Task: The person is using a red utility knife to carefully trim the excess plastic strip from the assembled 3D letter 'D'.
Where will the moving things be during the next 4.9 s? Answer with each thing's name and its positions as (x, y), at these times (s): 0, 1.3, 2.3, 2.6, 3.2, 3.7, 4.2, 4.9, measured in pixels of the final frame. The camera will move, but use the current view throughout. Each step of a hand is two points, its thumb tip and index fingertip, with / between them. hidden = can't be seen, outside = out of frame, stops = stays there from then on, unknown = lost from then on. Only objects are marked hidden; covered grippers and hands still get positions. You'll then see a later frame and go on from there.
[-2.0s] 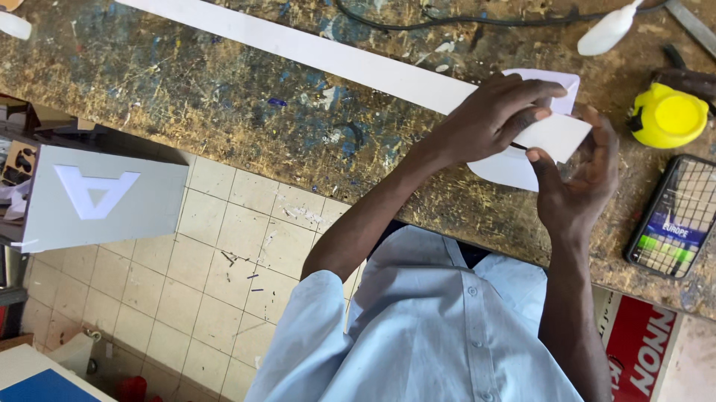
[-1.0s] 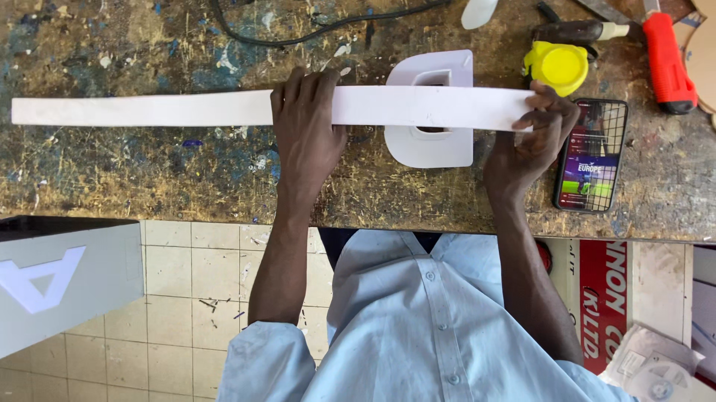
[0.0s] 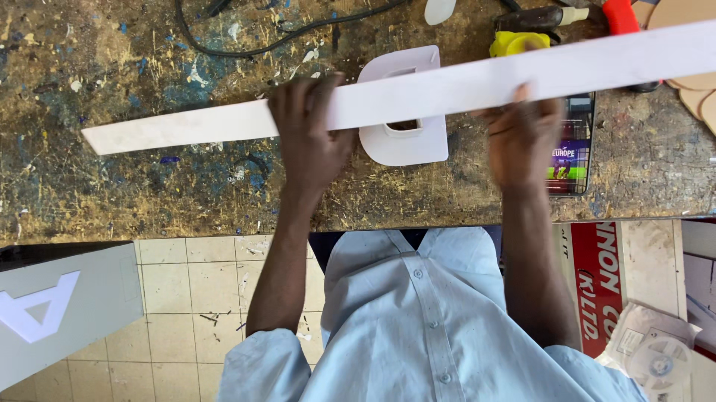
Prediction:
long white plastic strip: (414, 95) (531, 55) (535, 71) (540, 65) (568, 54) (579, 42) (617, 31) (582, 39)
left hand: (356, 113)/(333, 73) (387, 131)/(363, 77) (333, 133)/(331, 111) (326, 124)/(328, 103) (324, 127)/(322, 106) (299, 125)/(299, 103) (282, 122)/(285, 103) (320, 135)/(300, 90)
right hand: (519, 85)/(524, 49) (510, 64)/(524, 32) (544, 72)/(558, 47) (559, 59)/(604, 16) (554, 59)/(574, 19) (625, 34)/(707, 7) (613, 41)/(685, 5) (629, 38)/outside

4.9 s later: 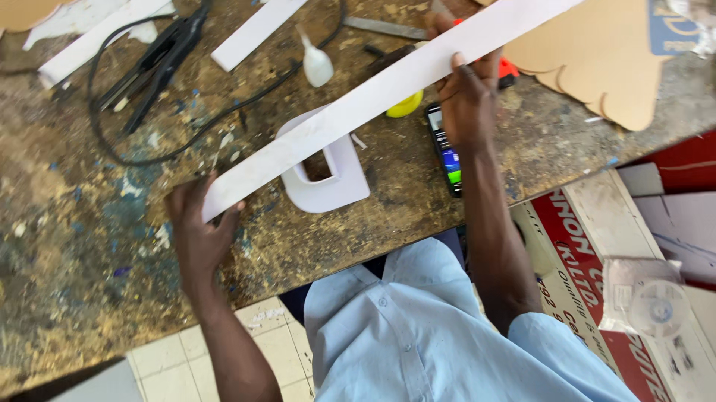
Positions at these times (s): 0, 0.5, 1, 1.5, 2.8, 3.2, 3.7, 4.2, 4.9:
long white plastic strip: (420, 69) (379, 59) (369, 81) (362, 83) (327, 117) (309, 131) (301, 143) (299, 142) (290, 149)
left hand: (243, 206)/(212, 174) (235, 199)/(248, 197) (208, 200)/(169, 178) (214, 203)/(153, 180) (192, 199)/(179, 192) (150, 209)/(148, 216) (201, 188)/(195, 173) (167, 196)/(163, 188) (155, 201)/(146, 185)
right hand: (453, 60)/(474, 19) (453, 13)/outside (453, 33)/(460, 18) (449, 41)/(454, 22) (405, 89)/(405, 71) (400, 103)/(397, 92) (360, 132)/(355, 128) (384, 116)/(386, 102) (401, 109)/(398, 97)

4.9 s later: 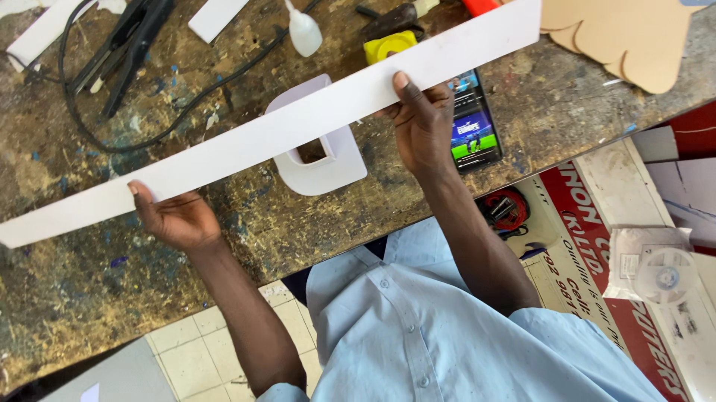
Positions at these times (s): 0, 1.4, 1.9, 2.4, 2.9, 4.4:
long white plastic strip: (280, 131) (226, 149) (253, 136) (304, 105) (309, 93) (226, 97)
left hand: (142, 193)/(132, 176) (183, 194)/(162, 188) (196, 188)/(198, 195) (182, 193)/(173, 192) (171, 192)/(166, 180) (301, 220)/(297, 209)

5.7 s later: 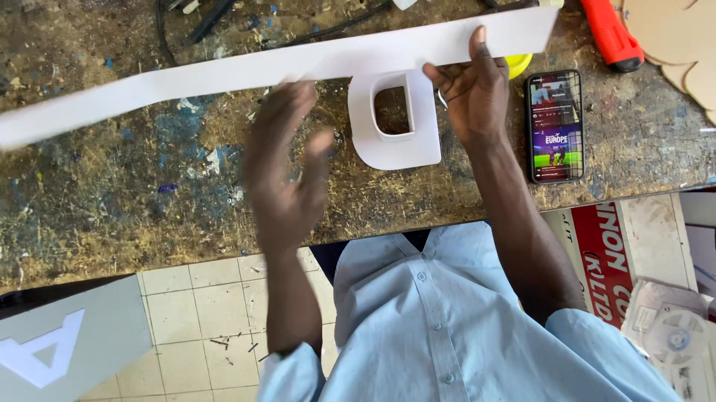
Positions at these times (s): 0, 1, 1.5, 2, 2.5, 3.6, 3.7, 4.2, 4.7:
long white plastic strip: (263, 69) (234, 93) (206, 131) (211, 151) (240, 134) (253, 128) (254, 128) (259, 128) (266, 127)
white 3D letter D: (394, 114) (386, 100) (379, 43) stops
red utility knife: (609, 31) (609, 31) (609, 31) (609, 34) (466, 116) (456, 113) stops
left hand: (323, 132)/(310, 100) (359, 62)/(365, 37) (327, 114)/(344, 96) (370, 141)/(377, 122) (420, 97)/(429, 85) stops
right hand: (478, 36)/(460, 30) (388, 114)/(400, 93) (450, 102)/(433, 77) (601, 41)/(617, 8) (462, 137)/(479, 95) (456, 143)/(464, 107) (455, 142)/(464, 106) (454, 142)/(460, 111) (453, 139)/(459, 112)

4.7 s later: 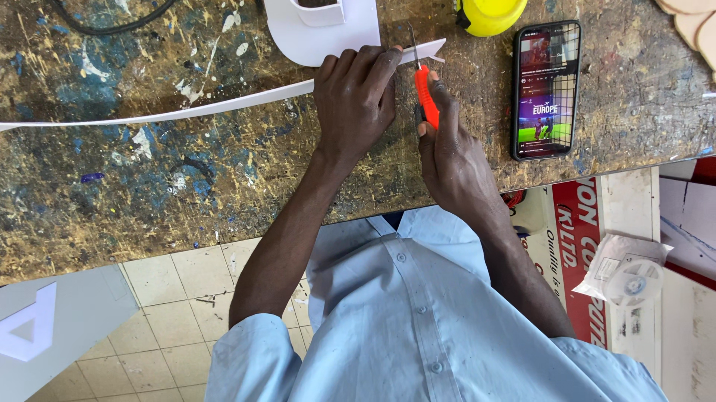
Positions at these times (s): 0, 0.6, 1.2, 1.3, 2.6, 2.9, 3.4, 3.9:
long white plastic strip: (190, 113) (191, 113) (165, 121) (167, 120) (194, 111) (182, 113) (143, 119) (127, 111)
red utility knife: (425, 93) (426, 95) (426, 101) (434, 97) (482, 107) (513, 96) outside outside
small white plastic offcut: hidden hidden (430, 49) (430, 49) hidden hidden outside outside
left hand: (387, 67)/(398, 50) (385, 66)/(398, 52) (392, 60)/(397, 49) (390, 59)/(396, 47) (397, 58)/(401, 50) (393, 59)/(399, 51) (394, 59)/(396, 42) (388, 65)/(390, 65)
right hand: (423, 125)/(430, 87) (422, 130)/(424, 92) (425, 129)/(424, 86) (436, 125)/(433, 81) (505, 149)/(505, 104) (504, 137)/(524, 99) (628, 1)/outside (531, 10)/outside

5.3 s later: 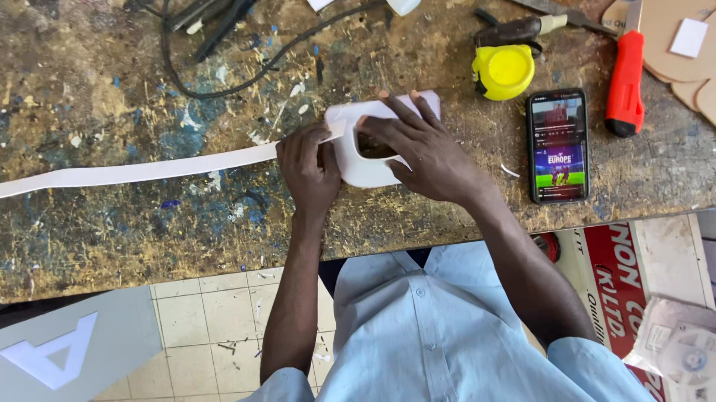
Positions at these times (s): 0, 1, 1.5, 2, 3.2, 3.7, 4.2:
long white plastic strip: (145, 171) (150, 173) (156, 169) (155, 183) (190, 151) (191, 156) (170, 149)
white 3D letter D: (380, 140) (417, 119) (416, 115) (410, 128) (412, 151) stops
left hand: (328, 138)/(330, 138) (324, 135)/(326, 136) (326, 132)/(328, 130) (326, 139)/(330, 127) (360, 115)/(368, 100) (353, 122)/(371, 102) (350, 92)/(364, 70)
right hand: (386, 168)/(360, 126) (400, 163)/(380, 151) (377, 194)/(361, 196) (409, 162)/(433, 90) (415, 187)/(418, 108) (415, 186)/(420, 107) (413, 186)/(410, 118)

